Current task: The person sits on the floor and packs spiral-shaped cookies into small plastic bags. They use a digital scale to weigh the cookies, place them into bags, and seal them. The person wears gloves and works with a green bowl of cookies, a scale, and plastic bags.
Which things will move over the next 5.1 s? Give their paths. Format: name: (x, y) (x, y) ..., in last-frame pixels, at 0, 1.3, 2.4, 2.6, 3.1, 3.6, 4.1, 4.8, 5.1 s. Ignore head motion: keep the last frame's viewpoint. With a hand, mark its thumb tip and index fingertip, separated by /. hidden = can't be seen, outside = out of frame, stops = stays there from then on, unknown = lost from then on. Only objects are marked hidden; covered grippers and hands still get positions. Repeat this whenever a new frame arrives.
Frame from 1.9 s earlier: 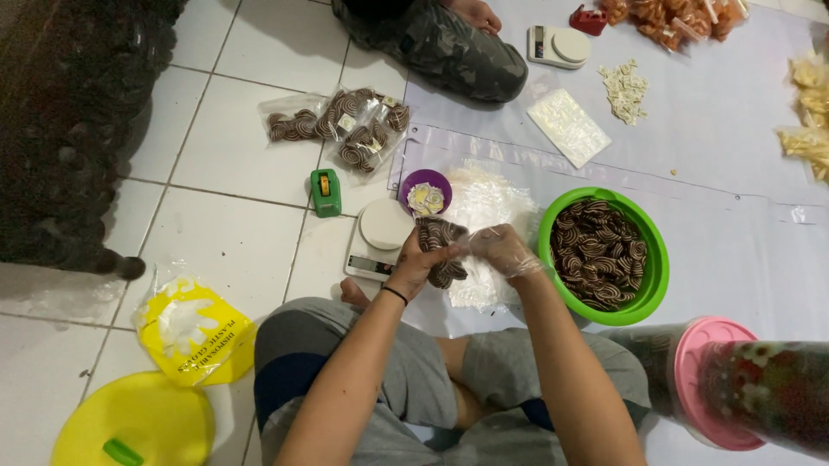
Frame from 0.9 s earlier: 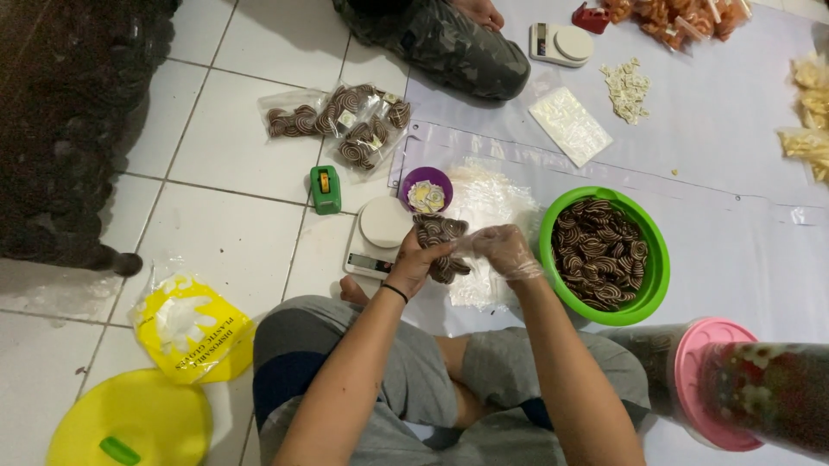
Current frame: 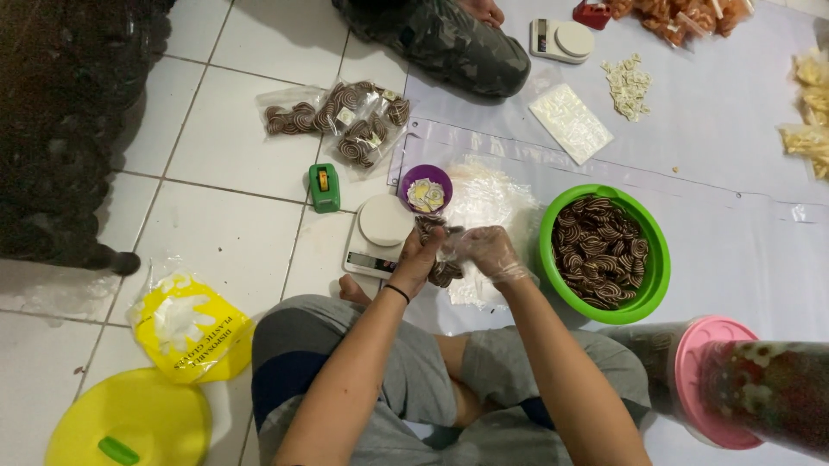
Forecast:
clear bag of spiral cookies: (442, 252) (463, 259) (469, 265) (468, 266) (470, 267) (464, 273) (464, 278) stops
left hand: (441, 224)/(435, 214) (467, 254)/(465, 241) (465, 248)/(465, 251) (456, 245)/(460, 249) (455, 243)/(465, 249) (443, 232)/(461, 240) (443, 242)/(455, 248) (457, 248)/(458, 244) (455, 282)/(455, 260)
right hand: (448, 247)/(448, 248) (487, 238)/(482, 221) (494, 240)/(493, 238) (498, 247)/(496, 245) (516, 243)/(512, 248) (492, 273)/(493, 247) (488, 263)/(487, 251) (506, 249)/(506, 244) (489, 259)/(493, 251)

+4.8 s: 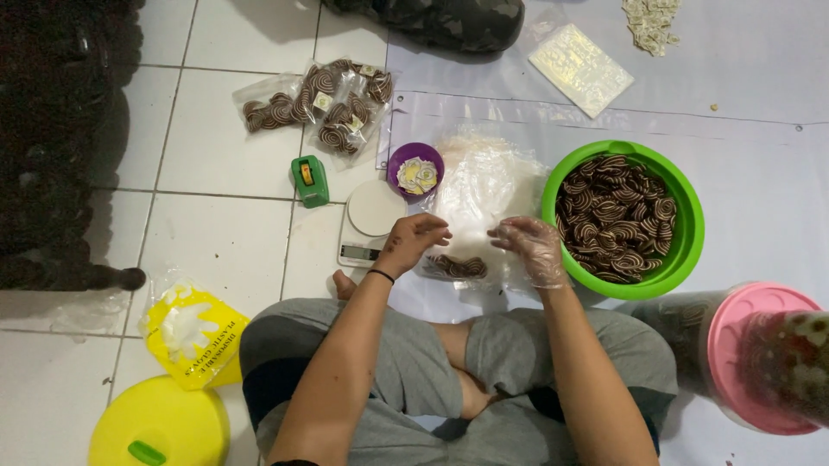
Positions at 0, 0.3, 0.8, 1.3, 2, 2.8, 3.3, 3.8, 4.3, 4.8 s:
left hand: (449, 231)/(450, 226) (452, 266)/(452, 242) (443, 261)/(444, 249) (436, 229)/(444, 226) (431, 227)/(443, 222) (429, 228)/(435, 221) stops
right hand: (500, 228)/(502, 221) (485, 239)/(489, 230) (505, 230)/(511, 218) (492, 232)/(490, 225) (493, 241)/(485, 227) (491, 238)/(488, 235) (494, 235)/(490, 225) (480, 244)/(486, 216) (498, 244)/(484, 232) (486, 240)/(482, 231)

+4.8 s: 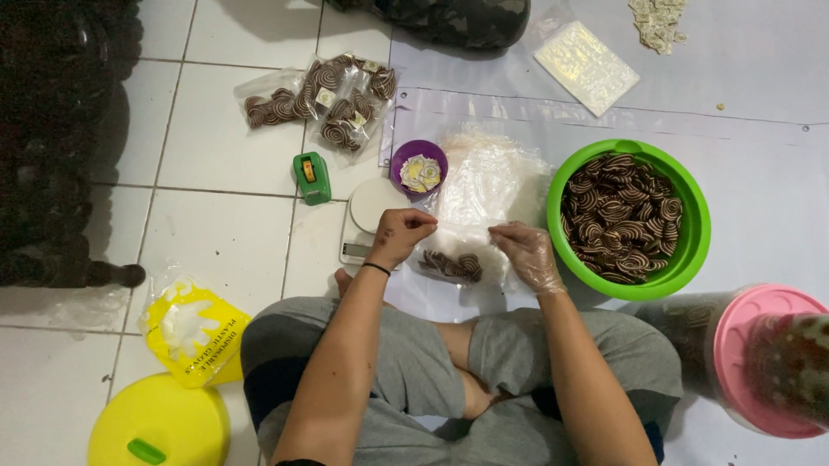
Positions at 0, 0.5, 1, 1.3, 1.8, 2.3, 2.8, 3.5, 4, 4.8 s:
left hand: (433, 228)/(437, 219) (434, 228)/(442, 219) (436, 230)/(440, 214) (435, 227)/(438, 223) (430, 231)/(439, 226) (430, 232)/(437, 226) (433, 237)/(439, 230) (431, 228)/(441, 225) (439, 235)/(441, 224) (454, 230)/(453, 234)
right hand: (489, 239)/(485, 230) (498, 240)/(486, 229) (491, 240)/(488, 224) (495, 239)/(489, 230) (491, 242)/(485, 232) (492, 239)/(484, 233) (488, 241)/(483, 232) (493, 240)/(480, 234) (484, 240)/(482, 229) (470, 256)/(470, 244)

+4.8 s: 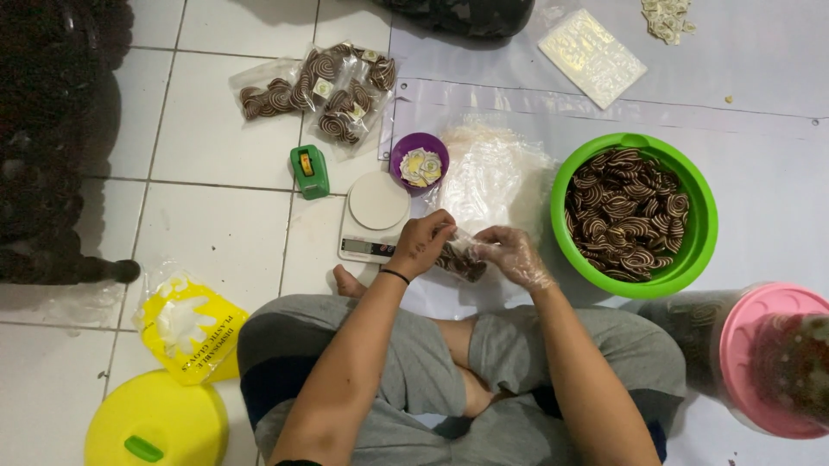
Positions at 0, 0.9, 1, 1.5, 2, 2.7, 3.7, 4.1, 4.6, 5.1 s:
left hand: (454, 226)/(454, 230) (443, 211)/(448, 211) (443, 212)/(446, 209) (313, 170)/(303, 167) (309, 176)/(310, 180) (310, 209)/(311, 208) (467, 232)/(468, 235) (467, 232)/(467, 238) (466, 235)/(463, 255) (463, 236)/(465, 232)
right hand: (470, 253)/(471, 240) (475, 234)/(475, 233) (472, 231)/(472, 230) (477, 229)/(475, 228) (476, 231)/(474, 231) (475, 235)/(474, 235) (475, 234)/(473, 231) (473, 236)/(474, 234) (476, 234)/(475, 233) (472, 240)/(471, 240)

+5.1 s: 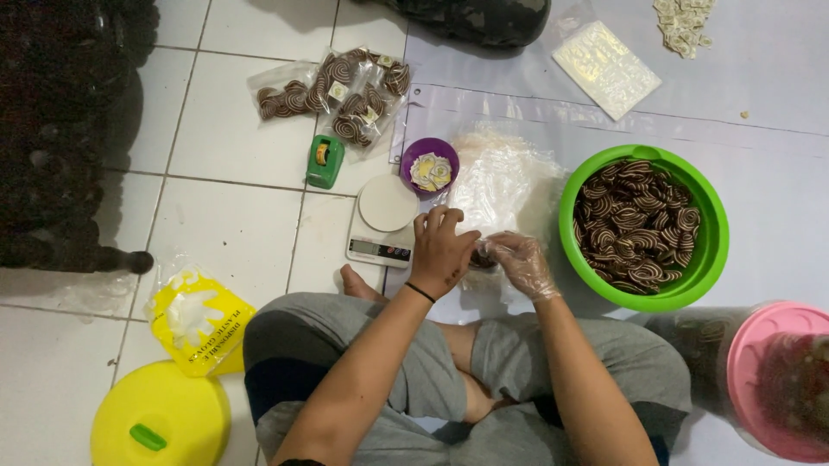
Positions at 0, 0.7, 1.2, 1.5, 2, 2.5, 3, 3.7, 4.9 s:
clear bag of spiral cookies: (478, 254) (470, 255) (462, 216) (473, 214) (410, 186) (359, 114) stops
left hand: (471, 241)/(473, 237) (466, 245)/(460, 255) (463, 227)/(462, 231) (475, 237)/(474, 237) (328, 181)/(317, 171) (326, 173)/(317, 166) (427, 221)/(424, 216) (438, 241)/(429, 230) (458, 226)/(448, 237)
right hand: (480, 245)/(479, 245) (481, 257)/(487, 225) (476, 234)/(478, 240) (475, 233)/(475, 240) (402, 196)/(410, 197) (372, 145)/(378, 144) (532, 212)/(537, 202) (597, 237)/(607, 219) (492, 242)/(491, 239)

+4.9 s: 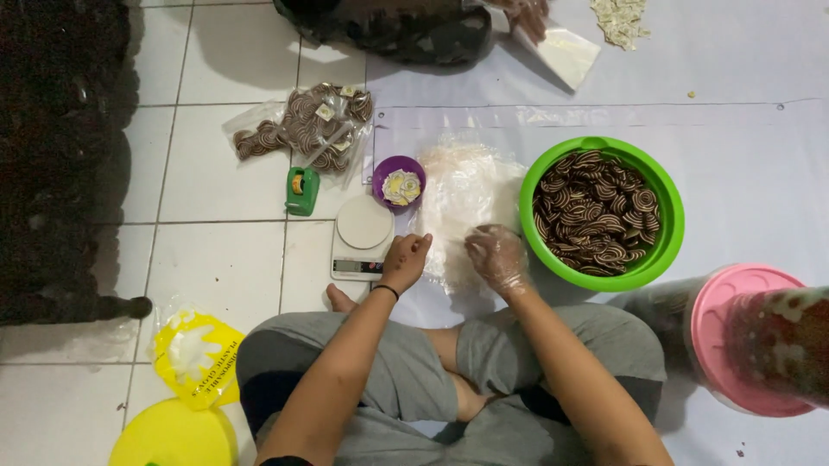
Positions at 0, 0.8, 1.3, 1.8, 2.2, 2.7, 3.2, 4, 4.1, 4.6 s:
empty clear plastic bag: hidden (459, 231) (453, 235) (472, 246) (465, 251) (461, 248) (465, 252) (466, 228) (466, 228) (479, 221)
left hand: (431, 233)/(426, 245) (443, 221)/(436, 238) (444, 232)/(451, 237) (455, 269)/(462, 269) (452, 252)/(449, 268) (477, 275)/(439, 239) (440, 256)/(442, 269) (438, 236)/(438, 237) (446, 233)/(443, 237) (441, 230)/(445, 224)
right hand: (467, 244)/(466, 242) (468, 254)/(471, 256) (470, 259)/(497, 231) (492, 253)/(495, 244) (472, 262)/(477, 266) (473, 243)/(479, 261) (472, 275)/(486, 274) (486, 223)/(480, 205) (481, 212)/(485, 203) (526, 208)/(536, 211)

